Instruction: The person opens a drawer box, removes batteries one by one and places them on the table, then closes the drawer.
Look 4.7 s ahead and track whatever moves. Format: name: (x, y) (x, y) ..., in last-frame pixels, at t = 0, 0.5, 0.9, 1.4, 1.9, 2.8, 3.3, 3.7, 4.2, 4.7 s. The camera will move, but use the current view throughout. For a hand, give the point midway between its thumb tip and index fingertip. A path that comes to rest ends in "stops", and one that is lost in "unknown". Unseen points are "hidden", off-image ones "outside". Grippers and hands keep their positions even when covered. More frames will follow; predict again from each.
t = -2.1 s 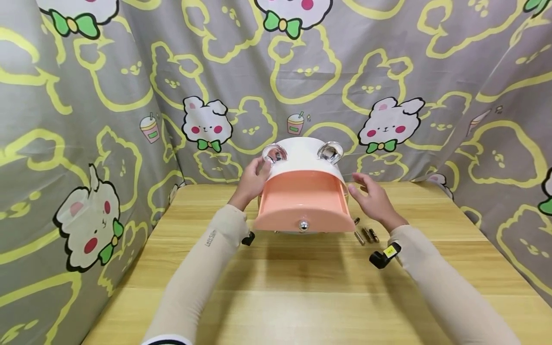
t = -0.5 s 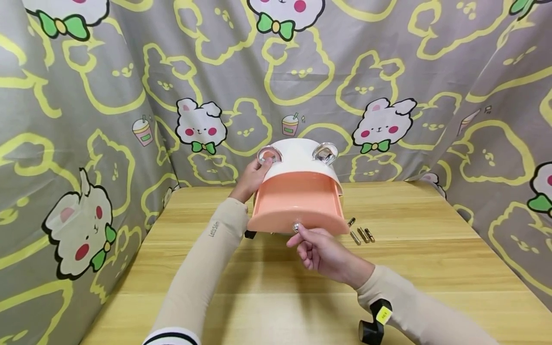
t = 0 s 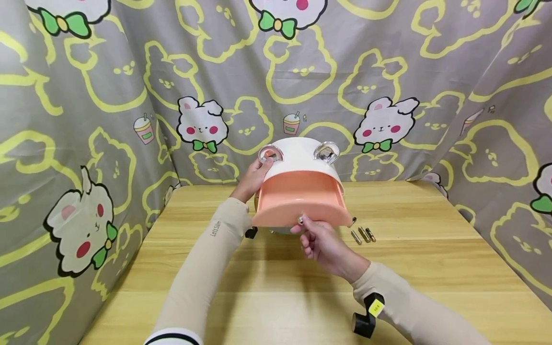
pink drawer with silver knob: (301, 207) (301, 199) (301, 192) (300, 186) stops
right hand: (297, 224) (296, 210) (298, 203) (297, 194) (297, 192) (298, 200) (299, 214) stops

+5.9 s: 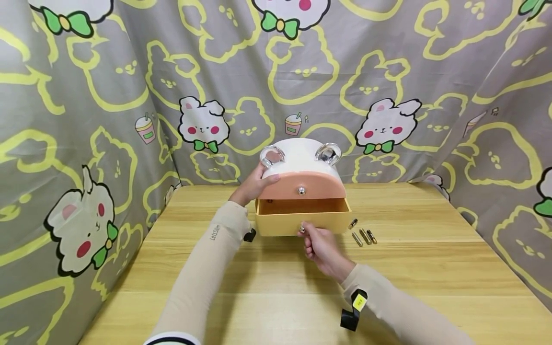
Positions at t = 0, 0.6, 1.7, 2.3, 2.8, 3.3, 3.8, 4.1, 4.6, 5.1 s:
yellow drawer with silver knob: (303, 218) (305, 226) (303, 232) stops
right hand: (300, 230) (302, 243) (300, 256) (300, 258) (303, 261) (311, 249) (319, 214) (317, 204) (317, 207) (318, 219)

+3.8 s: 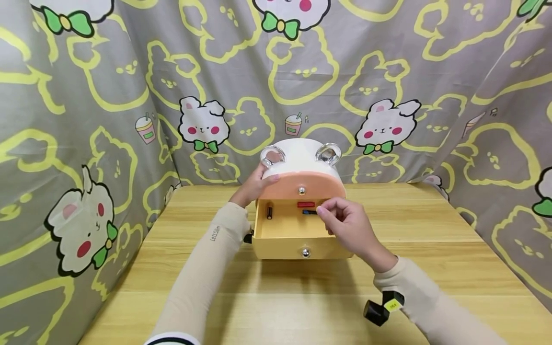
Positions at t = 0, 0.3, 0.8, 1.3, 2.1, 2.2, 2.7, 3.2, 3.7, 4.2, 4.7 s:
right hand: (320, 214) (318, 204) (318, 207) (318, 219) (324, 221) (326, 221) (328, 219) (327, 221) (327, 223) (325, 221) (323, 221)

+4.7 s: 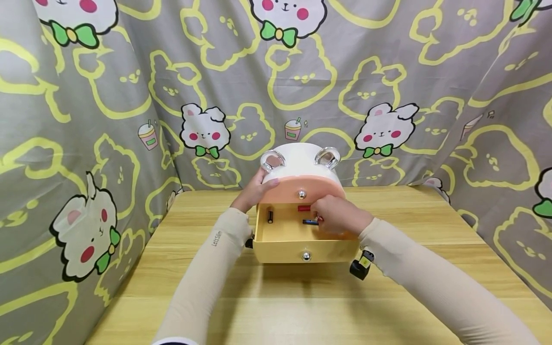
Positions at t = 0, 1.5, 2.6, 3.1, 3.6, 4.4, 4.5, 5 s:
red battery: (319, 219) (326, 206) (335, 200) (339, 199) (345, 197) (352, 197) stops
right hand: (323, 223) (328, 211) (336, 204) (339, 201) (344, 198) (351, 198) stops

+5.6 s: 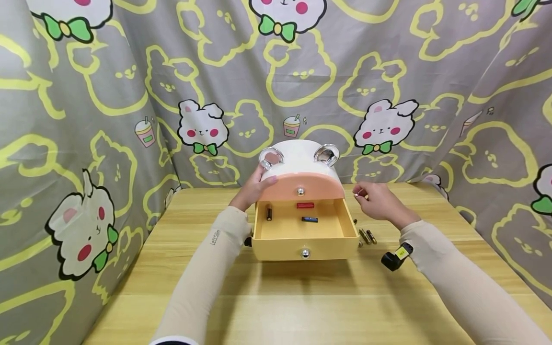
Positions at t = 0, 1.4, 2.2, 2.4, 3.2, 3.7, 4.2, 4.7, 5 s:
red battery: (358, 196) (363, 208) (365, 211) (365, 212) (368, 217) (368, 220) (369, 222) stops
right hand: (358, 196) (364, 209) (364, 213) (366, 214) (368, 219) (369, 223) (370, 225) stops

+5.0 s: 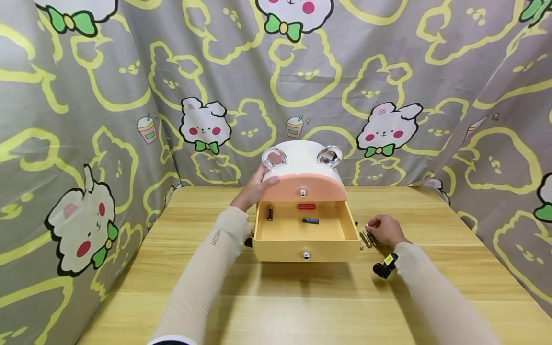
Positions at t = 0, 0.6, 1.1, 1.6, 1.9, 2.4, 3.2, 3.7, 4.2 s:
right hand: (370, 230) (370, 230) (370, 230) (372, 227) (373, 226) (373, 212) (334, 189) (310, 216) (307, 230)

